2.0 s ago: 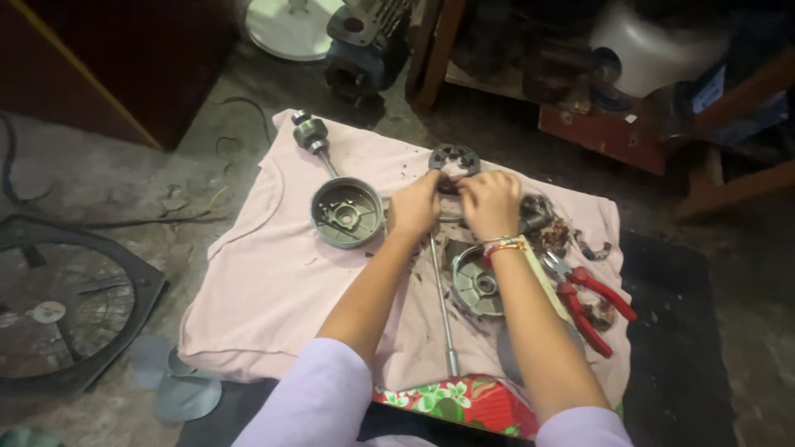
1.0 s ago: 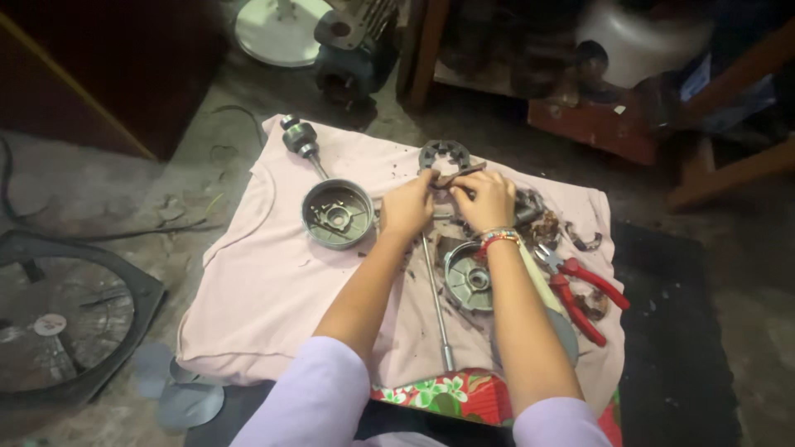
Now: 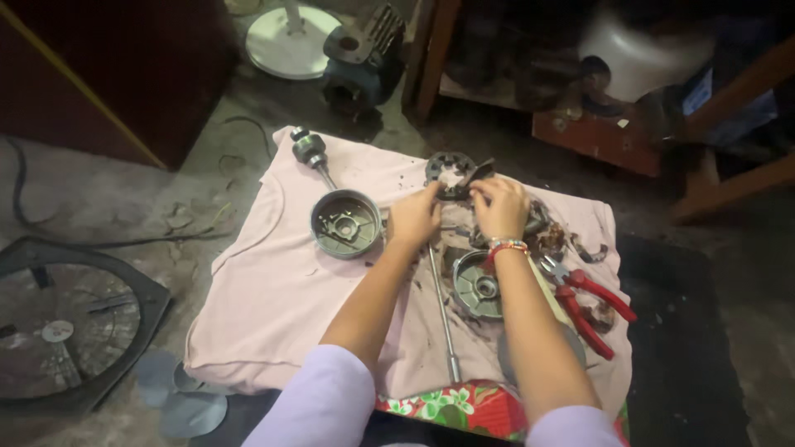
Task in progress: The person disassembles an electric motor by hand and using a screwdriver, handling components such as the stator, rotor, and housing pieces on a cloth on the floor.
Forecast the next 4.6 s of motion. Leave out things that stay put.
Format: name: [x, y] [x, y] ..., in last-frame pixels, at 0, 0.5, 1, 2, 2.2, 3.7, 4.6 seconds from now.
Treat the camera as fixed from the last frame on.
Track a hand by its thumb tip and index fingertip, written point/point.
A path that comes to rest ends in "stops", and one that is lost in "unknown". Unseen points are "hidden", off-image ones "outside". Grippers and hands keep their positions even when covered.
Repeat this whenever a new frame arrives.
dark brown folded strip of sandpaper: [478, 171] [483, 174] [479, 174] [463, 177] [476, 179] [485, 178] [473, 174]

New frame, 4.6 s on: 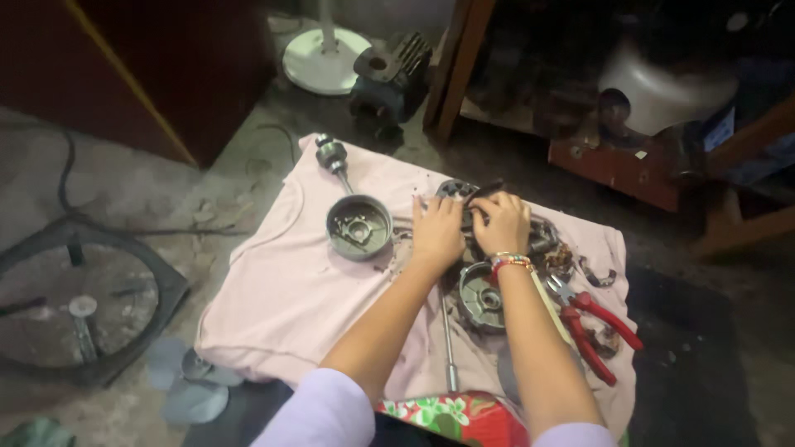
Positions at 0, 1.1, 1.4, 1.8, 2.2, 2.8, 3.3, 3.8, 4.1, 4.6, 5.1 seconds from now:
dark brown folded strip of sandpaper: [484, 190] [489, 198] [490, 198] [484, 201] [490, 199] [488, 194] [471, 208] [473, 202] [487, 197] [493, 195] [483, 204]
left hand: [454, 230]/[457, 202] [452, 234]/[451, 209] [454, 234]/[454, 209] [455, 238]/[454, 210] [458, 242]/[457, 210] [455, 240]/[454, 207] [457, 241]/[452, 204] [451, 233]/[441, 192] [450, 233]/[445, 197] [451, 234]/[447, 199] [453, 240]/[453, 207]

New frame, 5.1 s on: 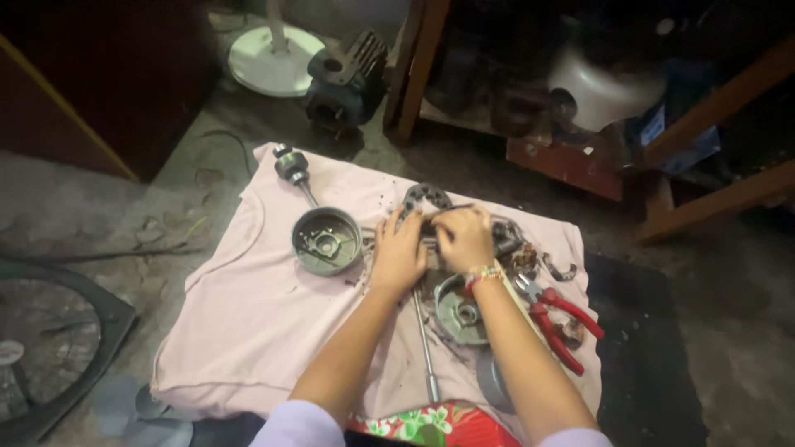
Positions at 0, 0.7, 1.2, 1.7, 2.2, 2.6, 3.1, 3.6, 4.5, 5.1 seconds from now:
right hand: [438, 227]/[435, 224] [447, 218]/[445, 215] [447, 227]/[442, 221] [446, 226]/[444, 222] [454, 223]/[455, 217] [451, 229]/[449, 224] [460, 221]/[456, 218] [455, 219]/[457, 213] [449, 228]/[448, 224] [451, 219]/[452, 215]

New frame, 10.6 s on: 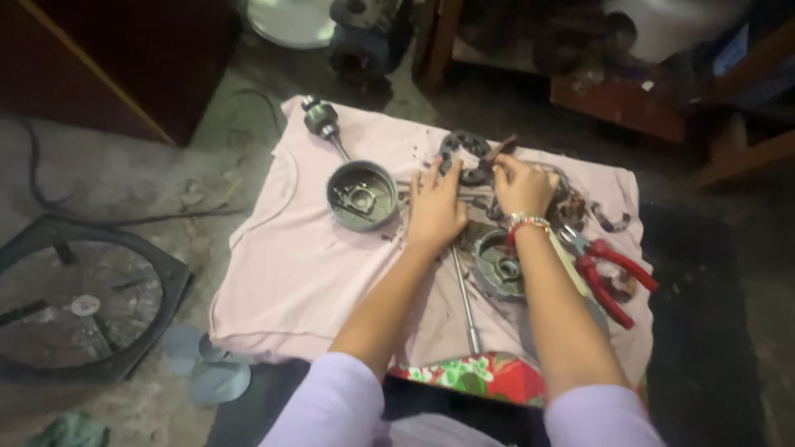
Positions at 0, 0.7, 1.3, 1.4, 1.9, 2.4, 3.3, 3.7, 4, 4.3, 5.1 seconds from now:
dark brown folded strip of sandpaper: [499, 151] [491, 154] [503, 152] [492, 159] [494, 159] [494, 158] [483, 155] [506, 154] [514, 152] [567, 154] [543, 182]
right hand: [495, 169]/[495, 164] [489, 176]/[485, 172] [496, 171]/[498, 167] [488, 180]/[483, 175] [489, 179]/[486, 174] [485, 177]/[485, 170] [486, 178]/[485, 176] [501, 173]/[501, 168] [524, 166]/[524, 159] [573, 164]/[576, 157] [562, 167]/[563, 174]

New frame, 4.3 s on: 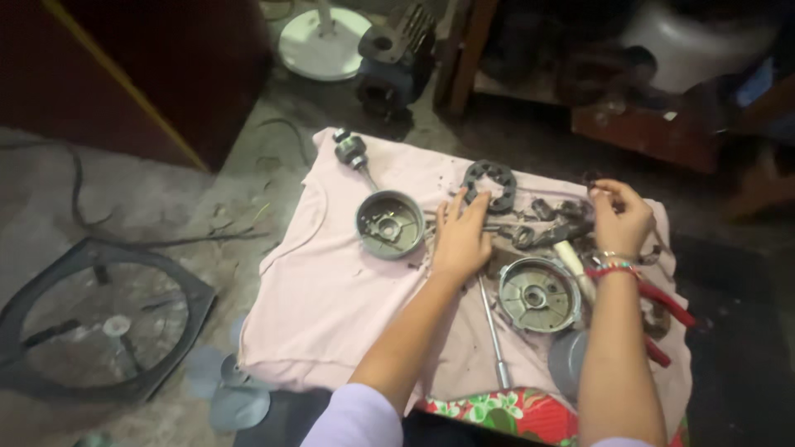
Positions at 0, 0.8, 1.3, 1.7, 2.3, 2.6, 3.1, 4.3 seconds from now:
dark ring-shaped motor stator: [489, 186] [489, 186] [489, 186] [489, 186] [492, 184] [499, 192] [551, 181] [474, 250]
dark brown folded strip of sandpaper: [593, 184] [569, 212] [571, 221] stops
left hand: [483, 234]/[485, 194] [491, 233]/[488, 190] [488, 233]/[489, 193] [489, 230]/[487, 189] [491, 232]/[482, 186] [494, 234]/[479, 180] [495, 236]/[477, 179] [438, 199]/[486, 184]
right hand: [596, 191]/[598, 185] [584, 195]/[586, 202] [585, 181]/[588, 185] [510, 212]/[505, 189] [500, 218]/[496, 196] [503, 221]/[504, 202] [570, 177]/[566, 174] [475, 264]/[478, 257]

